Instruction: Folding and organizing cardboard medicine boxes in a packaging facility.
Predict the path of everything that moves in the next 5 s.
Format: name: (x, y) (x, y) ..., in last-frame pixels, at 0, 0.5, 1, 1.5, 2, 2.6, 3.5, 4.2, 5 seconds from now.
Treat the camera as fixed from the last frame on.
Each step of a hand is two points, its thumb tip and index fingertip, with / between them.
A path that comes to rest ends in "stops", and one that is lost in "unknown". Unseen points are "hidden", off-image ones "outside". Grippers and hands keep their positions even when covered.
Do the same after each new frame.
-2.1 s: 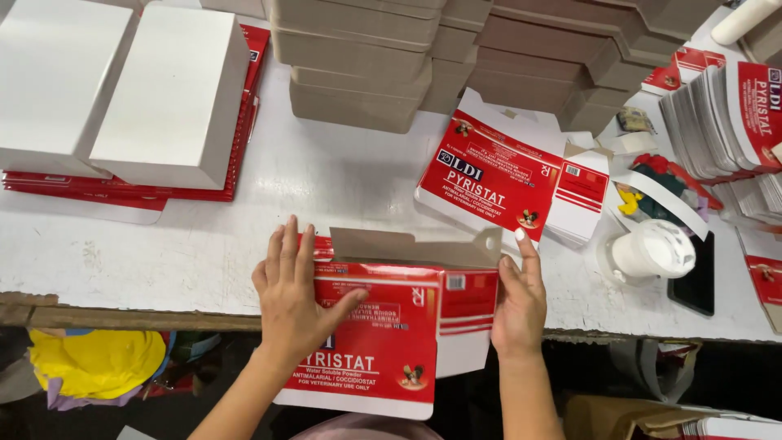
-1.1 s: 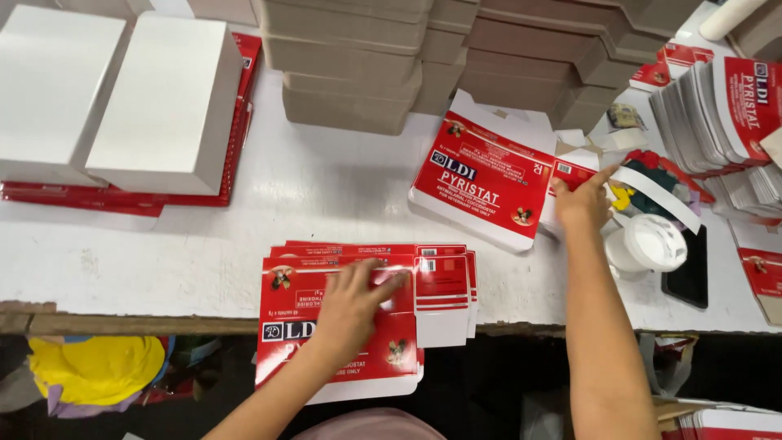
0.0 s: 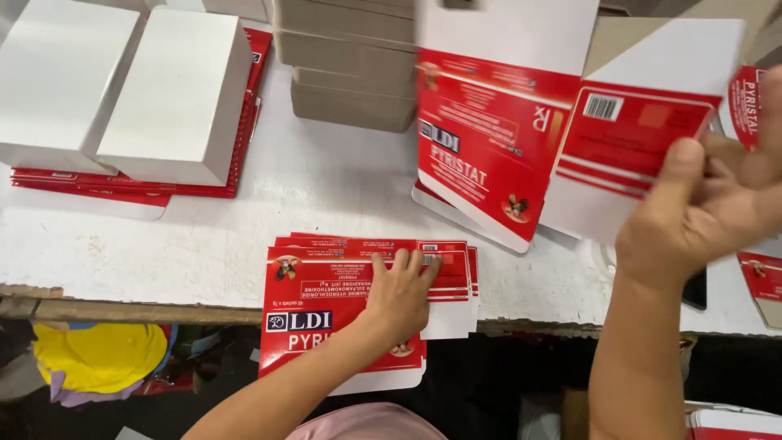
red and white Pyristat carton: (538, 134) (336, 277) (417, 309) (362, 309) (390, 309) (386, 317) (386, 317) (385, 315) (412, 326)
left hand: (418, 299)/(436, 254) (331, 288)/(341, 286) (346, 235)/(340, 228) (299, 271)/(286, 233) (370, 297)/(324, 233) (368, 300)/(321, 240) (367, 302)/(323, 245) (364, 301)/(317, 247) (353, 261)/(357, 233)
right hand: (663, 155)/outside (458, 254)/(497, 221) (513, 255)/(483, 225) (459, 280)/(482, 231) (493, 281)/(548, 244) (624, 267)/(655, 260) (531, 270)/(523, 248) (364, 265)/(348, 240) (508, 260)/(555, 219)

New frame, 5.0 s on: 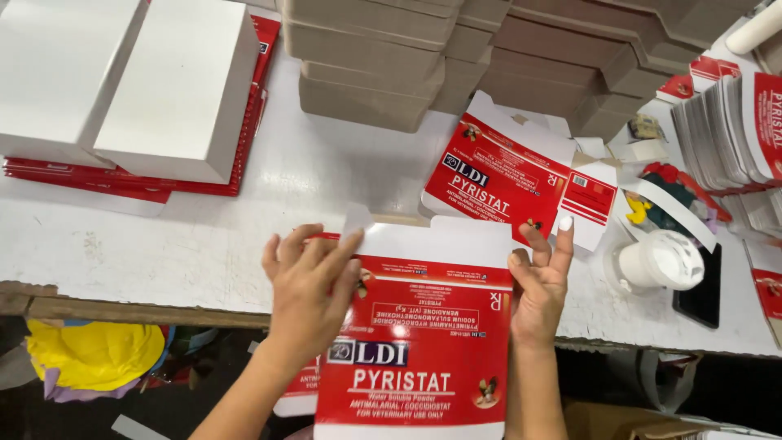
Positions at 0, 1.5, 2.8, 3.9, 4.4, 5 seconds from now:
red and white Pyristat carton: (415, 332) (384, 334) (368, 316) (279, 351) (279, 351) hidden
red and white Pyristat carton: (511, 177) (511, 177) (513, 172) (371, 323) (410, 322) (359, 309)
left hand: (352, 264)/(355, 234) (367, 279)/(315, 221) (393, 295)/(396, 267) (297, 251)/(308, 233) (323, 254)/(311, 280) (312, 271)/(290, 226)
right hand: (513, 259)/(563, 215) (507, 256)/(508, 215) (582, 175)/(660, 142) (497, 257)/(501, 214) (492, 273)/(482, 227) (459, 273)/(486, 221)

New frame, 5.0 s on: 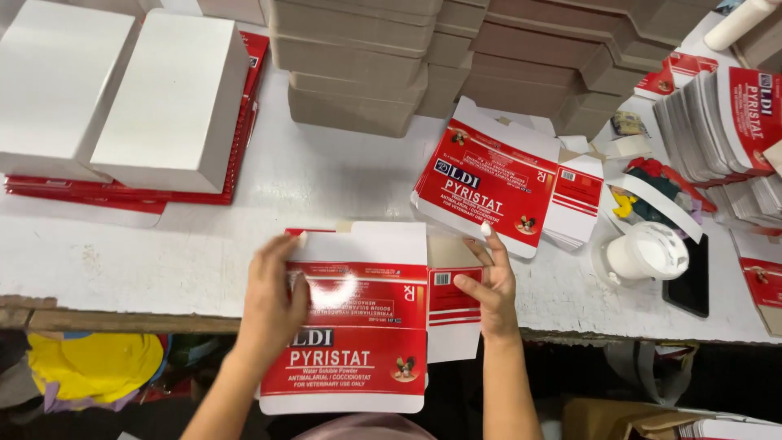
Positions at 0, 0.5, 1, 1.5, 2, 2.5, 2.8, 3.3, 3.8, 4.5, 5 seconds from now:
red and white Pyristat carton: (360, 318) (375, 321) (377, 324) (377, 323) (378, 324) (378, 322) (377, 323) (376, 322) (377, 321) (367, 318) (365, 316)
left hand: (314, 282)/(293, 239) (355, 305)/(309, 246) (356, 308)/(311, 255) (355, 308)/(310, 258) (356, 310)/(311, 257) (356, 308)/(310, 253) (356, 309)/(310, 253) (355, 310)/(309, 253) (355, 310)/(310, 253) (264, 300)/(200, 226) (294, 314)/(300, 265)
right hand: (457, 280)/(482, 230) (468, 287)/(516, 251) (468, 290)/(519, 262) stops

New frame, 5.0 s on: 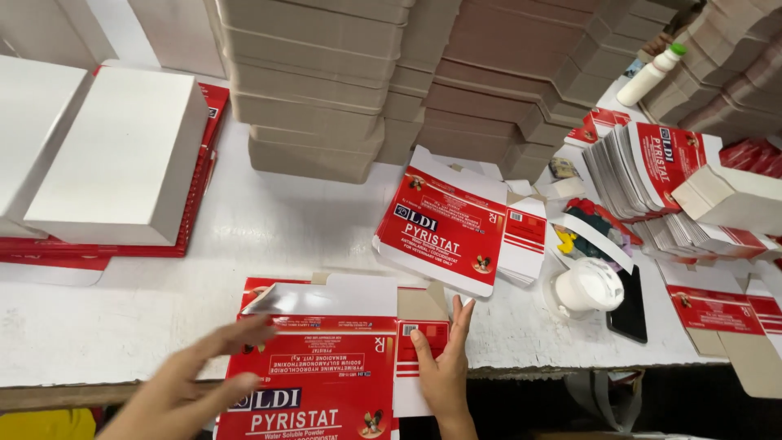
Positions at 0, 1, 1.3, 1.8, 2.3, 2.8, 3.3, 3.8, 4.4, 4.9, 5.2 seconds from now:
red and white Pyristat carton: (326, 367) (315, 361) (308, 365) (286, 383) (231, 395) (289, 411) (324, 397) (310, 397) (316, 408) (318, 397) (312, 400)
left hand: (250, 372)/(257, 318) (319, 372)/(271, 313) (320, 371)/(273, 312) (317, 370)/(263, 312) (306, 355)/(256, 322) (301, 326)/(304, 299) (278, 311)/(269, 300) (319, 340)/(269, 288) (327, 345)/(265, 286) (311, 318)/(270, 289) (324, 330)/(275, 287)
right hand: (417, 330)/(472, 299) (449, 324)/(450, 292) (468, 320)/(454, 303) (300, 332)/(284, 303) (387, 318)/(407, 280) (450, 307)/(486, 272) (380, 291)/(390, 259) (342, 336)/(345, 302) (458, 310)/(458, 280) (413, 302)/(429, 269) (407, 303)/(418, 268)

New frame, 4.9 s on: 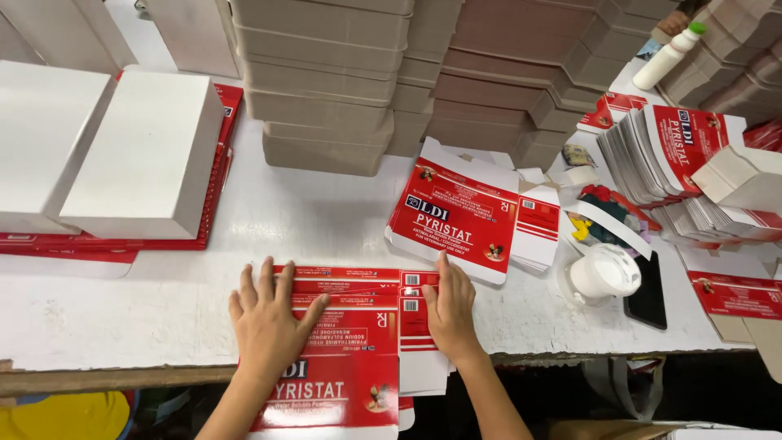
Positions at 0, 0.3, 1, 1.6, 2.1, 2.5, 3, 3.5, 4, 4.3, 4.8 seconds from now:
red and white Pyristat carton: (342, 361) (336, 365) (302, 369) (293, 347) (293, 347) (293, 347) hidden hidden hidden hidden hidden
red and white Pyristat carton: (467, 213) (467, 213) (467, 212) (412, 185) (338, 362) (390, 363) (349, 353) (353, 347) (354, 353) (338, 353) (370, 350)
left hand: (328, 302)/(287, 274) (341, 313)/(292, 273) (368, 344)/(370, 309) (329, 307)/(342, 294) (248, 298)/(266, 290) (307, 296)/(314, 296) (302, 319)/(276, 281) (324, 333)/(279, 287) (323, 332)/(274, 291) (324, 329)/(269, 291) (310, 299)/(306, 264)
right hand: (428, 285)/(443, 252) (422, 287)/(432, 251) (523, 215)/(576, 192) (545, 240)/(654, 202) (464, 287)/(485, 248) (464, 300)/(460, 272) (445, 312)/(471, 265) (437, 309)/(454, 270) (315, 304)/(294, 275) (382, 291)/(381, 248) (455, 278)/(492, 233)

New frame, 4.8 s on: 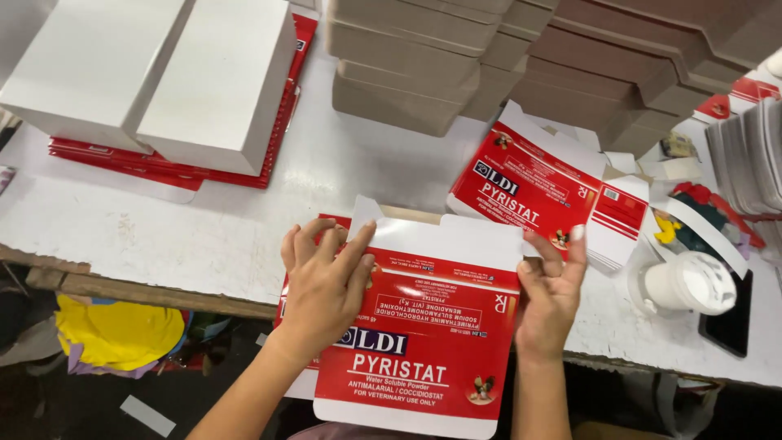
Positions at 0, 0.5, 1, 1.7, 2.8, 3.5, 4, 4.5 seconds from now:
red and white Pyristat carton: (418, 324) (389, 324) (385, 327) (376, 333) (387, 332) (348, 330) (317, 328) hidden
red and white Pyristat carton: (540, 189) (540, 189) (540, 189) (540, 189) (536, 196) (386, 317) (429, 329) (393, 320)
left hand: (366, 261)/(368, 225) (356, 248)/(345, 227) (385, 285)/(339, 220) (367, 265)/(329, 243) (419, 312)/(422, 282) (377, 286)/(383, 261) (351, 251)/(349, 228) (331, 273)/(327, 230)
right hand: (521, 266)/(575, 225) (458, 250)/(461, 209) (477, 311)/(493, 280) (489, 271)/(503, 245) (588, 209)/(670, 189) (545, 290)/(613, 245) (543, 281)/(538, 244) (497, 305)/(524, 254)

